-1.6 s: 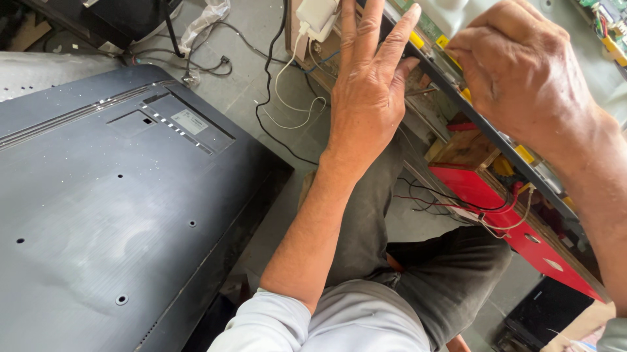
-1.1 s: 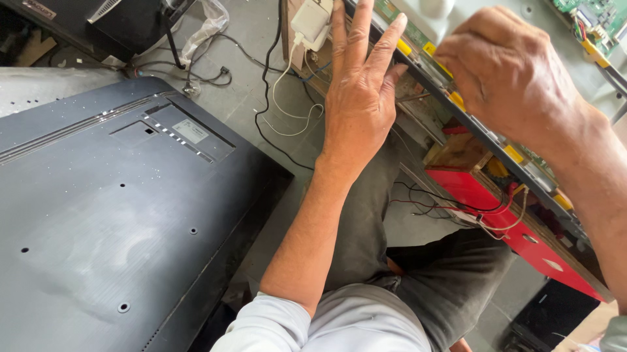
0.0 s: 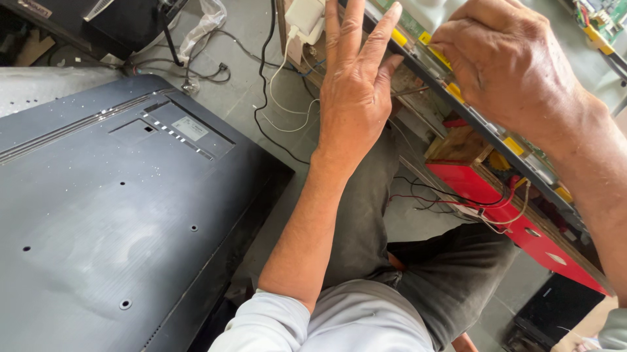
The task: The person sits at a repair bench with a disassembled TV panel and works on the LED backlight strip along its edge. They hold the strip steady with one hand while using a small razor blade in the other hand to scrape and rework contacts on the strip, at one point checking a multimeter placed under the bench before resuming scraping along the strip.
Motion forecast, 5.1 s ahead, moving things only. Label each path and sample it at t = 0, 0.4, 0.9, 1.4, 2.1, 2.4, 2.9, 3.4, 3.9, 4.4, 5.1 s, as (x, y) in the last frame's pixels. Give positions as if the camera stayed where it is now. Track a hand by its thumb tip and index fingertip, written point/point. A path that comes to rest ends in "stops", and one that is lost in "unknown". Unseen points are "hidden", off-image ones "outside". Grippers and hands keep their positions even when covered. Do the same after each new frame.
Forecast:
right hand: (446, 50)/(443, 44) (452, 48)/(443, 43) (453, 58)/(444, 50) (447, 50)/(441, 43) (451, 58)/(445, 50) (453, 57)/(444, 50) (458, 69)/(449, 59) (455, 57)/(449, 52) (457, 70)/(445, 56) (455, 61)/(450, 55) (465, 67)/(451, 56)

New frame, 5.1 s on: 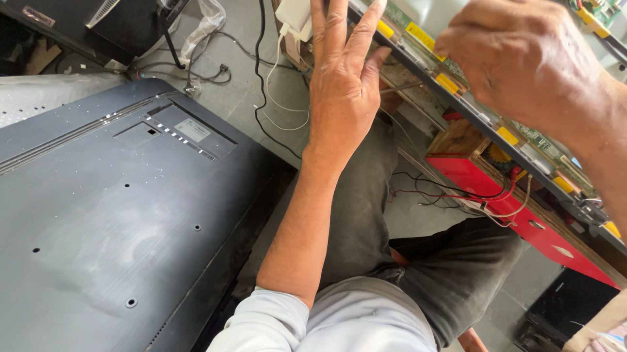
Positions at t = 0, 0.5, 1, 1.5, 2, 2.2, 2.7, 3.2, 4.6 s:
right hand: (459, 57)/(444, 47) (455, 58)/(441, 47) (458, 61)/(441, 49) (463, 62)/(442, 47) (472, 71)/(446, 54) (469, 68)/(444, 49) (470, 83)/(442, 54) (472, 77)/(443, 52) (470, 59)/(445, 42)

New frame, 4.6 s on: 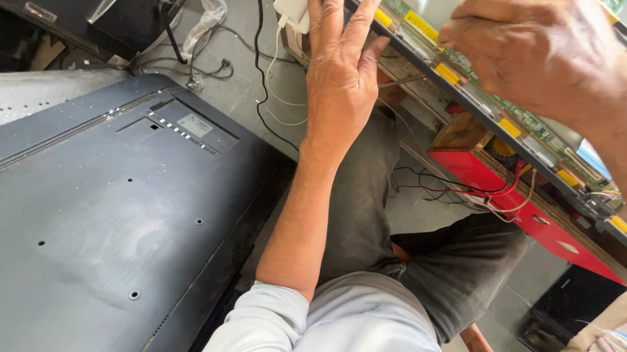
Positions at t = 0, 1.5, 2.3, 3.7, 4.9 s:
small razor blade: hidden hidden hidden (471, 7) (487, 43)
left hand: (378, 39)/outside (383, 39)/outside (384, 39)/outside (395, 40)/outside (386, 41)/(390, 3)
right hand: (473, 50)/(447, 32) (468, 47)/(455, 42) (456, 25)/(454, 27) (473, 25)/(469, 22) (484, 50)/(485, 47)

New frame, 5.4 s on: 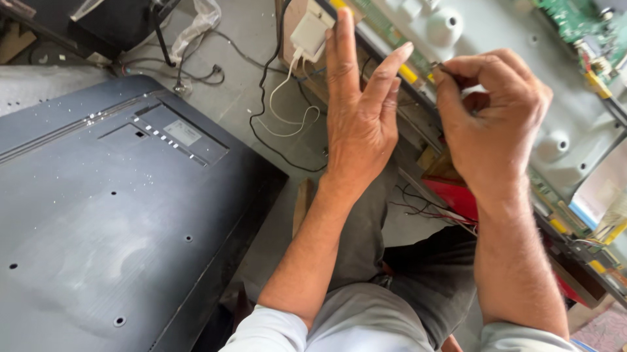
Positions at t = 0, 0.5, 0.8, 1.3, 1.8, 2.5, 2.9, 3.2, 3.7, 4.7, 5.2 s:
small razor blade: (443, 68) (456, 71) (457, 74) (464, 73) (462, 70) (463, 72) (464, 69) (471, 67) (465, 69) stops
left hand: (397, 79)/(408, 54) (409, 73)/(421, 51) (410, 74)/(422, 50) (402, 91)/(425, 52) (401, 94)/(424, 51) (401, 96)/(424, 49) (399, 98)/(425, 50) (399, 98)/(424, 49) (402, 98)/(428, 49) stops
right hand: (447, 73)/(445, 69) (460, 83)/(459, 80) (461, 84)/(459, 83) (471, 89)/(467, 83) (470, 85)/(466, 81) (469, 87)/(467, 83) (474, 86)/(468, 80) (481, 82)/(469, 75) (474, 85)/(465, 77) stops

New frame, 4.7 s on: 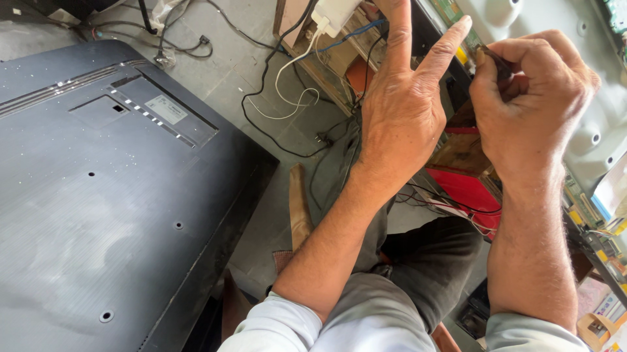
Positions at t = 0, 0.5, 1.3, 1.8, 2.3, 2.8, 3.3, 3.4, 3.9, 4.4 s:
right hand: (496, 71)/(490, 65) (495, 69)/(490, 63) (496, 70)/(491, 62) (492, 64)/(491, 61) (492, 63)/(487, 61) (491, 66)/(488, 59) (491, 60)/(486, 56) (492, 61)/(487, 56) (489, 59)/(483, 57) (486, 60)/(482, 55)

